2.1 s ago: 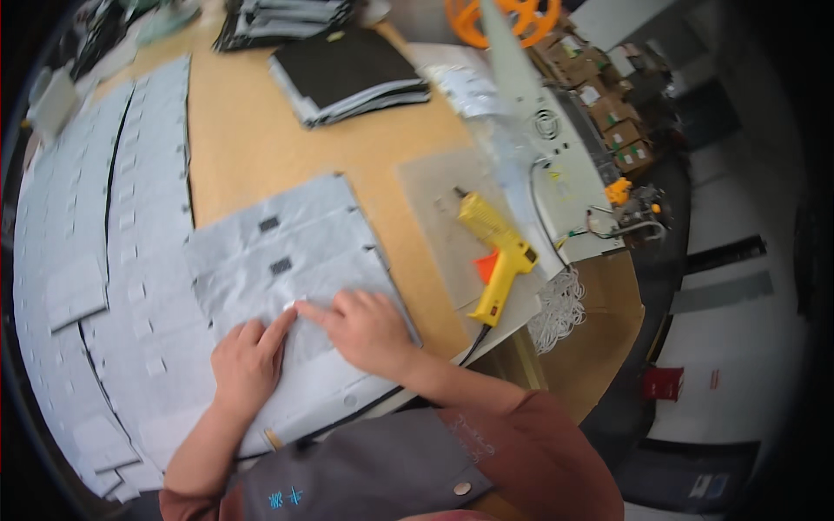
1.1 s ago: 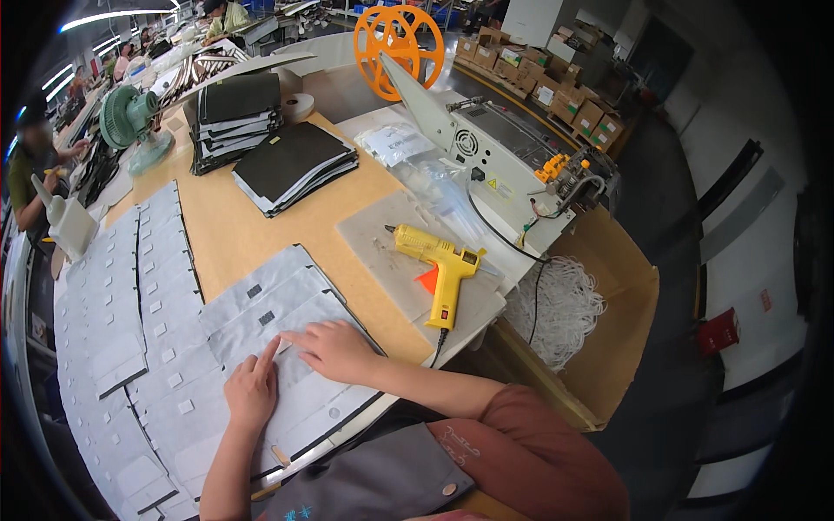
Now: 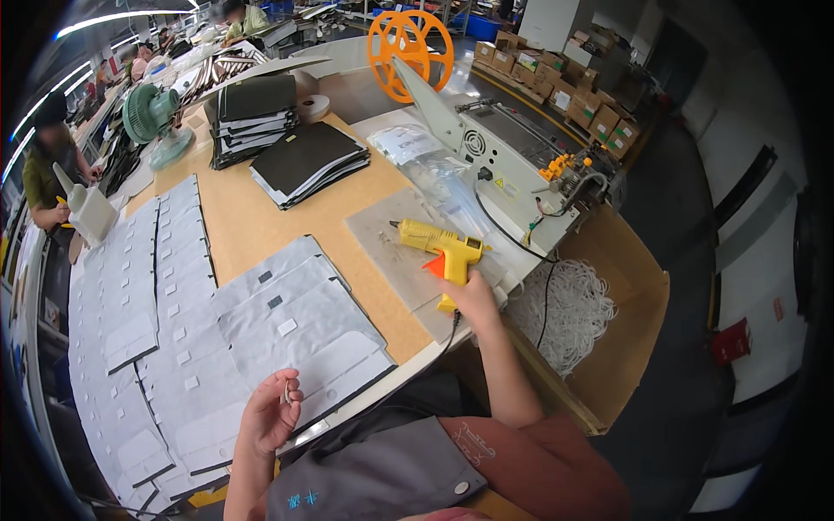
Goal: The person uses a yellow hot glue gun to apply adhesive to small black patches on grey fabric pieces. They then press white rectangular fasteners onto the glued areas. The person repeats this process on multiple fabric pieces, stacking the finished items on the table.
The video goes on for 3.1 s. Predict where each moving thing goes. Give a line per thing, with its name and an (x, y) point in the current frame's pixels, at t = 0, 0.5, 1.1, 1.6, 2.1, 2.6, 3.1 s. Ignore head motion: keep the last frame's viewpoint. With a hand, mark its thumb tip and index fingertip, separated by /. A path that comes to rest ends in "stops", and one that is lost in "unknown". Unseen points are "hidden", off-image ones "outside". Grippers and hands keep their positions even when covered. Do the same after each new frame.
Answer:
yellow hot glue gun: (448, 246) (479, 128) (392, 145) (339, 271) (333, 282) (340, 280) (344, 279)
left hand: (276, 379)/(291, 372) (309, 391)/(319, 390) (271, 451)/(280, 458) (265, 360)/(255, 334) (268, 362)/(250, 330) unknown
right hand: (437, 281)/(454, 279) (473, 192)/(461, 166) (399, 187)/(372, 168) (346, 298)/(335, 280) (340, 308)/(328, 291) (347, 308)/(335, 289) (353, 309)/(338, 287)

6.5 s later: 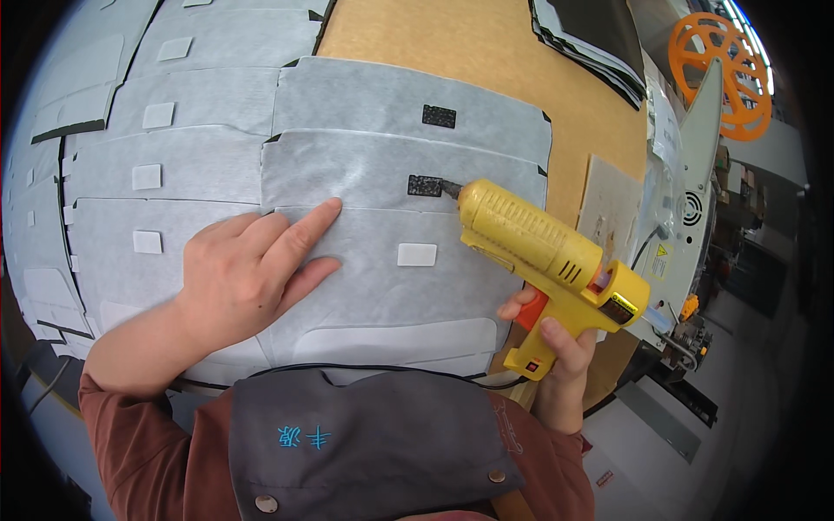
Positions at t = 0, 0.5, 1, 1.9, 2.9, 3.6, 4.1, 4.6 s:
yellow hot glue gun: (558, 264) (556, 272) (545, 259) (545, 270) (555, 272) (557, 264) (553, 273) (631, 274)
right hand: (545, 324)/(539, 268) (540, 333)/(540, 274) (532, 325)/(528, 263) (531, 334)/(526, 271) (539, 330)/(535, 274) (539, 327)/(537, 268) (541, 333)/(536, 275) (629, 310)/(614, 283)

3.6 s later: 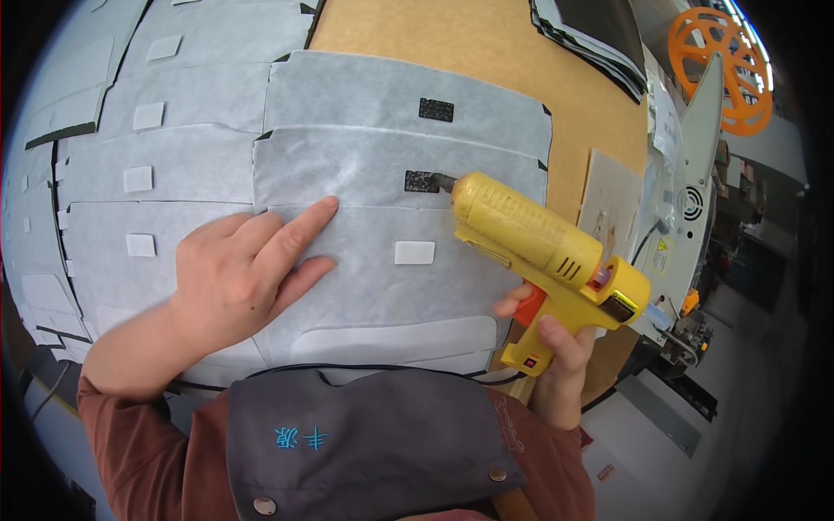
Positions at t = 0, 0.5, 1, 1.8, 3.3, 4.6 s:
yellow hot glue gun: (558, 260) (554, 269) (631, 269) (610, 279) stops
white rectangular fastener: hidden hidden hidden (344, 382) (389, 360) (422, 176)
white rectangular fastener: hidden hidden hidden (330, 376) (336, 316) hidden
left hand: (311, 263)/(331, 199) (309, 261)/(331, 198) (312, 255)/(330, 195) (319, 412)/(389, 289) (386, 319)/(379, 328) (371, 207)/(401, 182)
right hand: (541, 324)/(538, 264) (542, 331)/(537, 271) (631, 305)/(615, 279) (577, 333)/(583, 331) (414, 350)/(423, 346) (438, 184)/(447, 193)

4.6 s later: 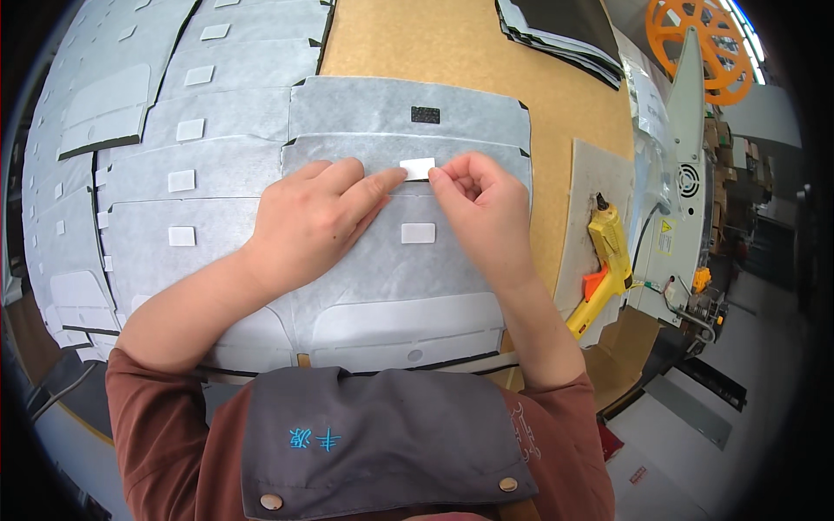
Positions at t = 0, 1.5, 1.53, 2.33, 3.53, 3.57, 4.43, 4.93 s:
yellow hot glue gun: (610, 254) (610, 254) (610, 254) (619, 258) (722, 345) (723, 344) (798, 278) (600, 168)
stained translucent mat: (586, 228) (586, 228) (586, 228) (586, 228) (588, 259) (592, 260) (592, 272) (592, 272)
left hand: (378, 200)/(400, 175) (362, 196)/(399, 177) (362, 195)/(399, 177) (384, 223)/(412, 196) (536, 245)/(543, 178) (538, 242)/(548, 177) (276, 500)/(296, 488) (306, 295)/(312, 265)
right hand: (434, 177)/(443, 185) (449, 212)/(435, 178) (456, 214)/(447, 179) (595, 290)/(594, 280) (692, 373)/(696, 346) (692, 372)/(697, 344) (779, 317)/(792, 250) (601, 244)/(578, 175)

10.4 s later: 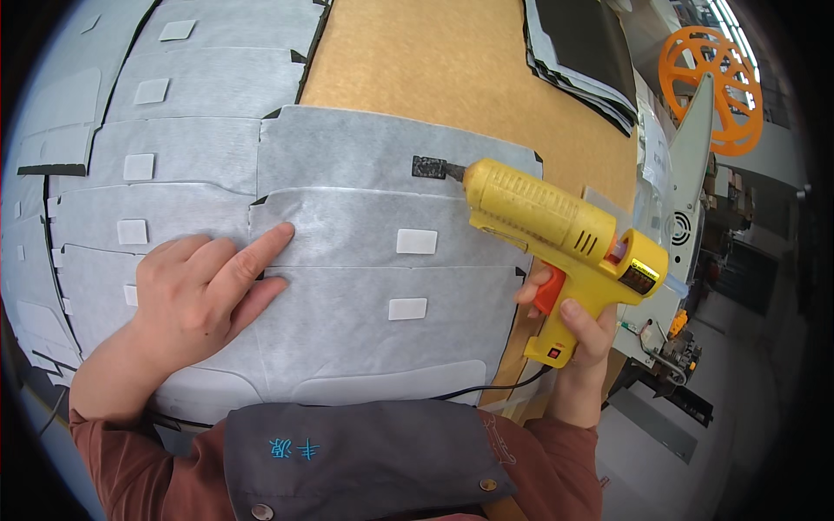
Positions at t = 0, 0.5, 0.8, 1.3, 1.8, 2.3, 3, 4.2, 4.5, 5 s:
yellow hot glue gun: (575, 242) (576, 238) (573, 247) (562, 236) (575, 238) (576, 241) (560, 239) (560, 243) (560, 244) (613, 293)

